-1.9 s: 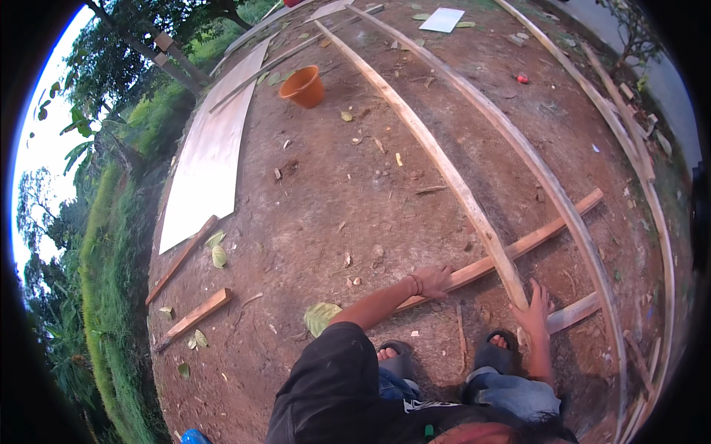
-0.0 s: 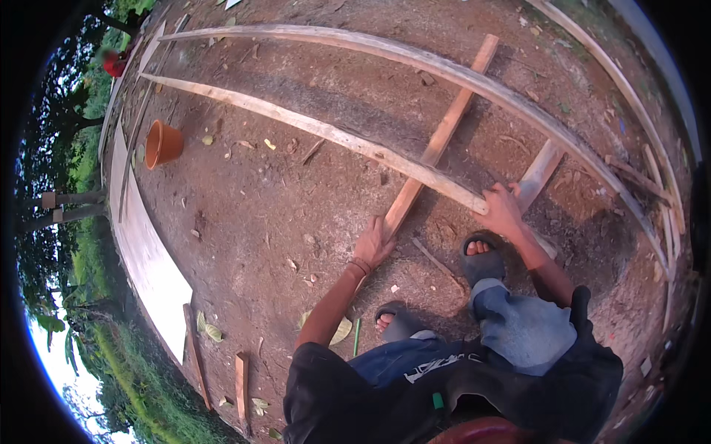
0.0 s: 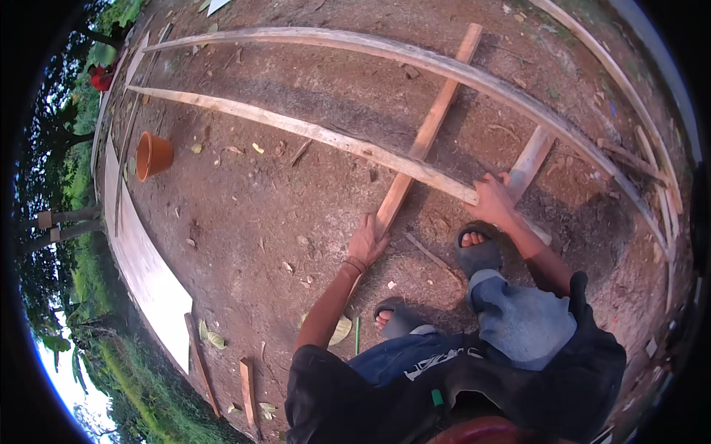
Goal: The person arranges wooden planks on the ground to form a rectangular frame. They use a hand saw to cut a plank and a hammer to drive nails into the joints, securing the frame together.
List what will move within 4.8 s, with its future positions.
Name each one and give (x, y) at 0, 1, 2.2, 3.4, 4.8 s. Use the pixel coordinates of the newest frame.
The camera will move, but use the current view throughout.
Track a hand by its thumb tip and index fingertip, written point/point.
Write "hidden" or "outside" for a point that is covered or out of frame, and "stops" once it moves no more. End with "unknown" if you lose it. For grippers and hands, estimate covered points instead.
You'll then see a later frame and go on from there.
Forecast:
long pale wooden plank: (287, 123) (325, 131) (345, 108) (303, 87) (303, 119)
left hand: (387, 237)/(376, 213) (378, 233)/(367, 211) (359, 210)/(358, 206) (384, 215)/(377, 203) (383, 213)/(377, 203)
right hand: (468, 206)/(477, 194) (460, 207)/(469, 197) (548, 211)/(551, 209) (548, 190)/(545, 195) (528, 228)/(522, 246)

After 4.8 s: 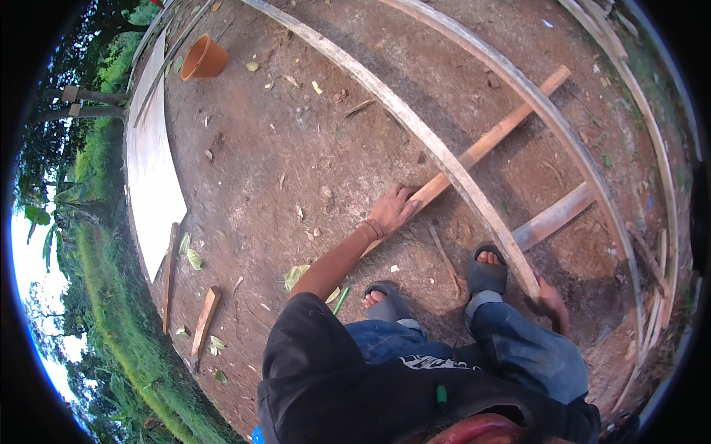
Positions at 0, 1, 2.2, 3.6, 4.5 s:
long pale wooden plank: (372, 84) (353, 72) (337, 81) (341, 87) (318, 71)
left hand: (417, 201)/(414, 190) (429, 147)/(429, 151) (410, 138)/(418, 140) (423, 142)/(414, 150) (417, 146)/(412, 153)
right hand: (540, 271)/(528, 286) (515, 299)/(526, 292) (510, 299)/(529, 285) (506, 299)/(520, 280) (493, 281)/(511, 257)

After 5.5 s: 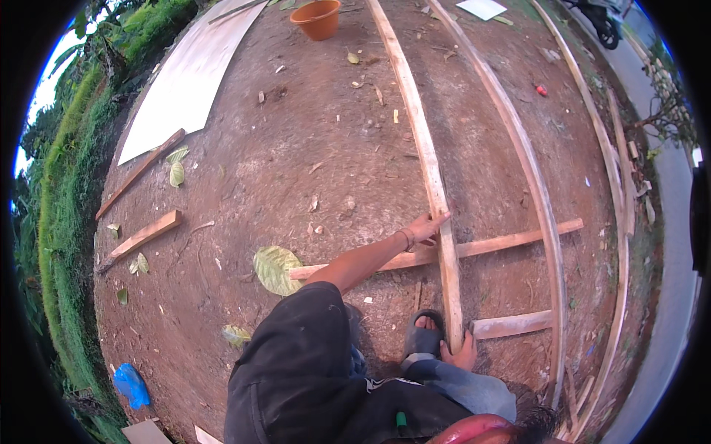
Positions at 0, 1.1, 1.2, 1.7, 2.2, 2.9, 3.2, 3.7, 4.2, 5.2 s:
long pale wooden plank: (413, 102) (397, 29) (397, 29) (397, 29) (397, 29) (397, 29) (397, 29) (393, 36) (388, 28) (382, 25)
left hand: (448, 213)/(438, 219) (296, 334)/(280, 336) (268, 401)/(267, 406) (249, 390)/(259, 380) (279, 230)/(283, 245) outside/(269, 11) (345, 8)/(348, 11) (327, 42)/(326, 45) (336, 81)/(310, 78) (329, 87)/(305, 79)
right hand: (442, 344)/(467, 330) (503, 376)/(522, 357) (513, 400)/(528, 379) (569, 330)/(559, 332) (572, 216)/(563, 228) (413, 9)/(435, 23) (387, 44)/(409, 42) (391, 54)/(404, 51) (392, 58)/(407, 57) (387, 57)/(399, 56)

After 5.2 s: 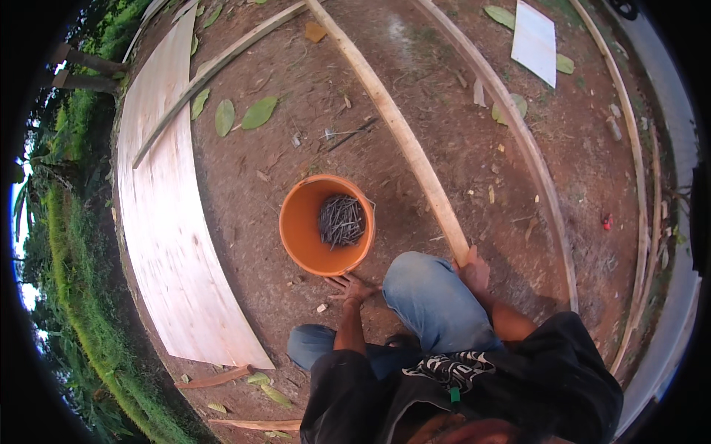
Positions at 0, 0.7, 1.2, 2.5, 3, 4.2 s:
long pale wooden plank: (425, 178) (415, 171) (417, 176) (428, 190) (432, 209) (417, 187)
left hand: (380, 286)/(337, 269) (352, 283)/(329, 273) unknown
right hand: (454, 263)/(469, 254) (449, 264)/(462, 254) (445, 263)/(459, 250) (445, 258)/(459, 239) (458, 256)/(467, 243) (464, 273)/(485, 245)

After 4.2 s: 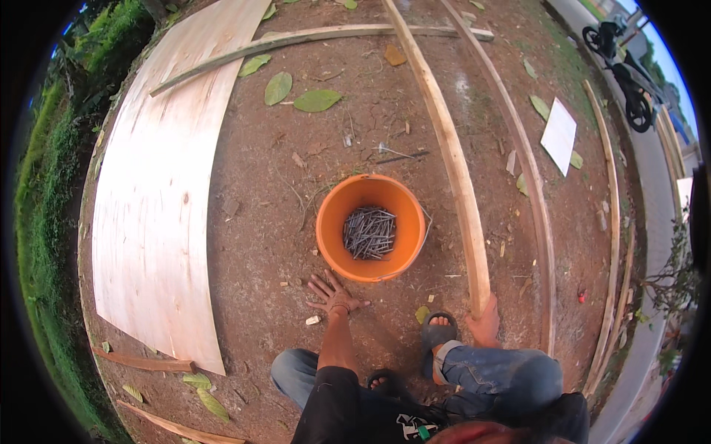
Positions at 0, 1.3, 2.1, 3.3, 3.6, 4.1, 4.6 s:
long pale wooden plank: (469, 216) (479, 269) (491, 274) (485, 248) stops
orange bucket of nails: (370, 228) (370, 228) (370, 228) (370, 228) (356, 237) (358, 217) (353, 208)
left hand: (370, 301)/(324, 270) (362, 307)/(318, 281) (359, 305)/(315, 275) (319, 271)/(302, 266) (339, 267)/(304, 259) (328, 238)/(295, 233) (315, 216)/(295, 216)
right hand: (466, 314)/(492, 291) (476, 330)/(488, 317) (485, 317)/(504, 304) (473, 292)/(480, 279) (440, 308)/(440, 297) (475, 315)/(477, 307) (465, 432)/(469, 431)

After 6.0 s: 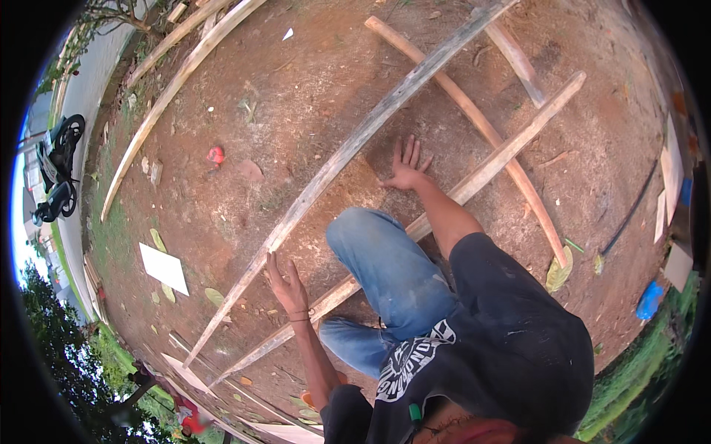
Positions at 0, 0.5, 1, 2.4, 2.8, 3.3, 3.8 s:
long pale wooden plank: (206, 47) (206, 47) (206, 47) (206, 47) (206, 37) (223, 35) (223, 35)
left hand: (286, 265)/(268, 257) (300, 167)/(292, 166) (306, 170)/(304, 170) (329, 182)/(323, 173) (332, 184)/(324, 174) stops
right hand: (375, 188)/(396, 139) (380, 192)/(402, 151) (388, 193)/(405, 153) (248, 16)/(246, 9) (231, 21)/(236, 9) (235, 19)/(237, 11) (236, 7)/(242, 5)

